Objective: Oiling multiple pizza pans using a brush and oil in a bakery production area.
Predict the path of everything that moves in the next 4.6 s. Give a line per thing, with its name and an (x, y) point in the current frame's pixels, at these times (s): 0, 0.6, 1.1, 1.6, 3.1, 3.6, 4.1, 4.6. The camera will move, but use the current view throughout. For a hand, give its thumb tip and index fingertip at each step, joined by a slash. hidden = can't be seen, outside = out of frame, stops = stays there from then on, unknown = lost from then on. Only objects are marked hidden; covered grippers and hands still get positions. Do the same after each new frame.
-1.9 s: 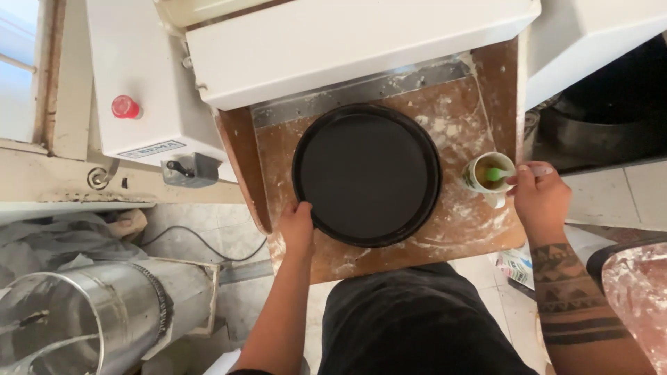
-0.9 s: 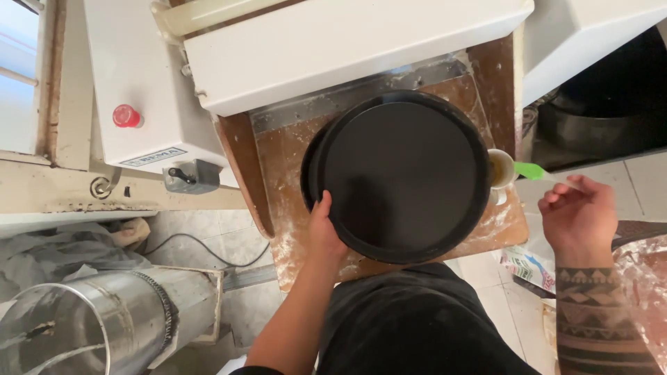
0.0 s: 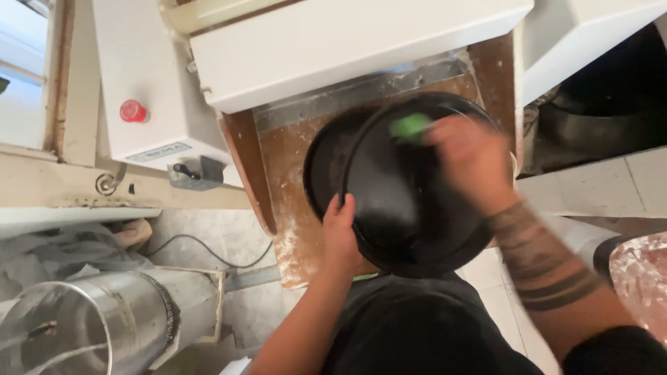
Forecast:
black pizza pan: (425, 184) (407, 165) (400, 165) (418, 181) (391, 161) (427, 158) outside outside
green silicone pastry brush: (423, 127) (386, 213) (479, 164) (373, 209) (463, 167) (420, 232) outside outside
left hand: (350, 193)/(344, 192) (327, 189)/(329, 183) (320, 186)/(326, 177) (338, 189)/(341, 185) (315, 191)/(323, 181) (359, 183)/(345, 179) outside outside
right hand: (436, 135)/(430, 134) (401, 215)/(397, 212) (492, 166)/(490, 156) (387, 229)/(391, 227) (467, 177)/(465, 170) (438, 216)/(434, 244) outside outside

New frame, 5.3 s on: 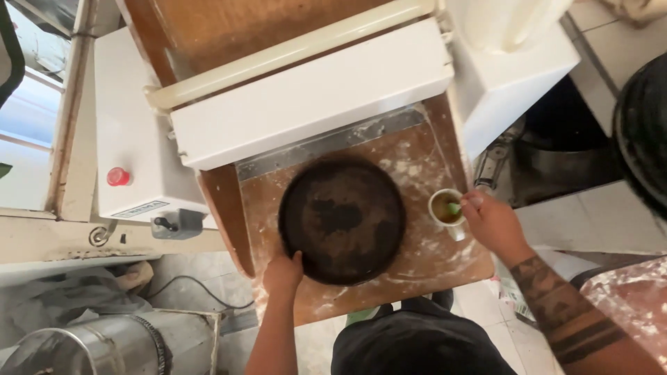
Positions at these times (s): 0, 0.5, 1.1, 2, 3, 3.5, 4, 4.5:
worn brown-stained pizza pan: (342, 220) (342, 220) (377, 215) (357, 210) (368, 212) (367, 215) (350, 212) (359, 220)
green silicone pastry brush: (461, 207) (468, 212) (364, 165) (465, 206) (345, 262) (346, 289) (346, 248) (358, 155)
left hand: (300, 251)/(284, 257) (277, 239)/(279, 242) (285, 234)/(286, 228) (270, 232)/(276, 225) (283, 238)/(289, 233) (282, 242)/(286, 237) (262, 248)/(269, 244) (277, 247)/(280, 242)
right hand: (463, 200)/(463, 199) (493, 210)/(484, 209) (387, 161)/(376, 161) (489, 201)/(480, 206) (353, 252)/(348, 253) (341, 281)/(338, 281) (369, 260)/(373, 266) (375, 153)/(369, 154)

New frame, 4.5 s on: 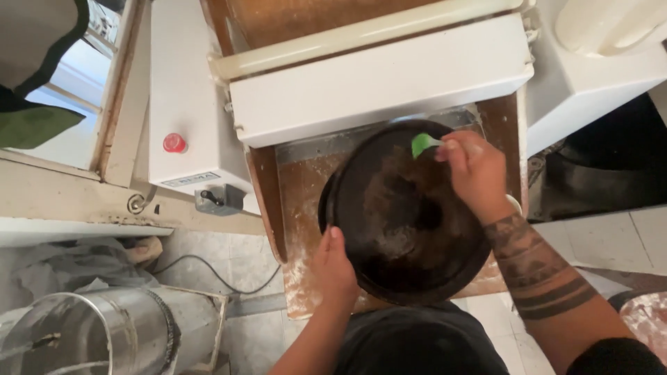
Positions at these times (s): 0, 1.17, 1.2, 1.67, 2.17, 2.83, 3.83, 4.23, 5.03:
worn brown-stained pizza pan: (415, 211) (388, 190) (389, 192) (391, 202) (436, 221) outside outside hidden hidden
black pizza pan: (329, 195) (329, 195) (329, 195) (329, 195) (329, 195) (329, 195) (329, 195) (355, 206) (370, 213)
green silicone pastry brush: (434, 143) (404, 272) (402, 272) (459, 182) (452, 173) outside outside (616, 300) (505, 211)
left hand: (334, 230)/(331, 226) (302, 228)/(318, 241) (301, 227)/(315, 246) (304, 230)/(320, 225) (339, 229)/(342, 222) (518, 267)/(501, 243) outside (413, 265)/(414, 261) (326, 229)/(323, 225)
right hand: (455, 142)/(444, 143) (418, 268)/(416, 272) (413, 272)/(412, 275) (472, 195)/(466, 196) (462, 195)/(460, 200) outside outside outside/(649, 301) (512, 208)/(508, 210)

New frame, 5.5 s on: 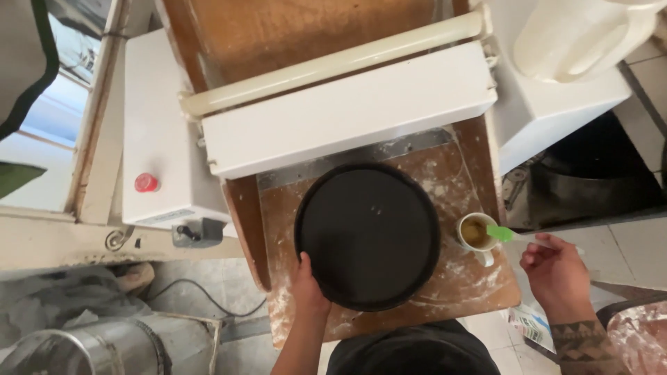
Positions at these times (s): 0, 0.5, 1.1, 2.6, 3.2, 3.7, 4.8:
black pizza pan: (367, 236) (398, 246) (388, 228) (383, 209) (362, 186) (370, 161) (386, 190)
green silicone pastry brush: (517, 236) (329, 247) (343, 285) (352, 278) (417, 231) (404, 248) (443, 160)
left hand: (301, 253)/(312, 244) (319, 262)/(329, 256) (308, 257)/(315, 249) (292, 240)/(299, 232) (269, 237)/(277, 221) (276, 234)/(281, 219) (293, 261)/(295, 245)
right hand: (547, 237)/(539, 237) (346, 248)/(341, 247) (360, 284)/(357, 285) (371, 272)/(371, 267) (422, 244)/(422, 232) (418, 251)/(411, 244) (449, 171)/(451, 171)

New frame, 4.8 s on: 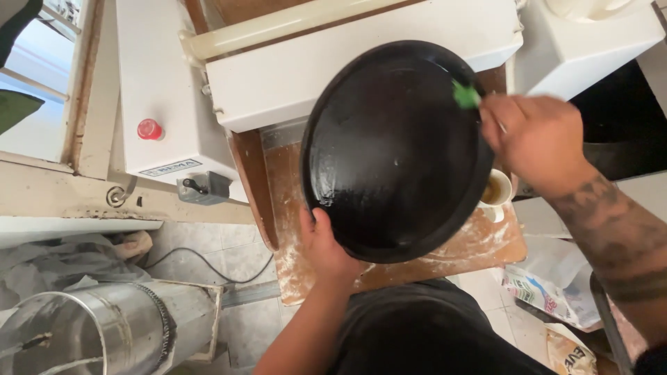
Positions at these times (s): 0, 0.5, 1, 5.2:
black pizza pan: (397, 151) (400, 155) (414, 187) hidden
green silicone pastry brush: (476, 102) (432, 183) (449, 112) hidden
left hand: (315, 209)/(313, 197) (318, 208)/(316, 195) (331, 216)/(334, 201) unknown
right hand: (482, 115)/(483, 114) (459, 190)/(443, 191) (455, 138)/(449, 134) outside

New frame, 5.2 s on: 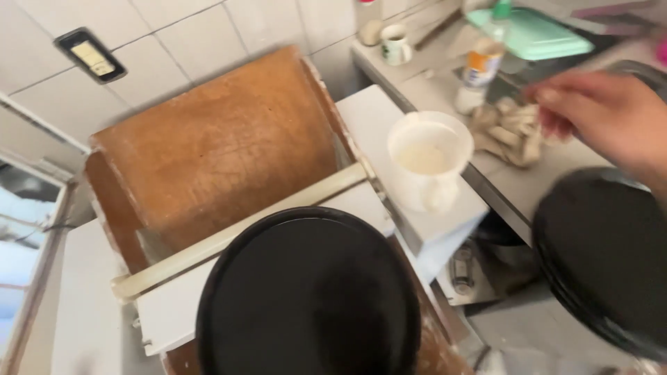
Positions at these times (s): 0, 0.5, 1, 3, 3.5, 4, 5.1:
right hand: (546, 103)/(530, 108) outside outside unknown

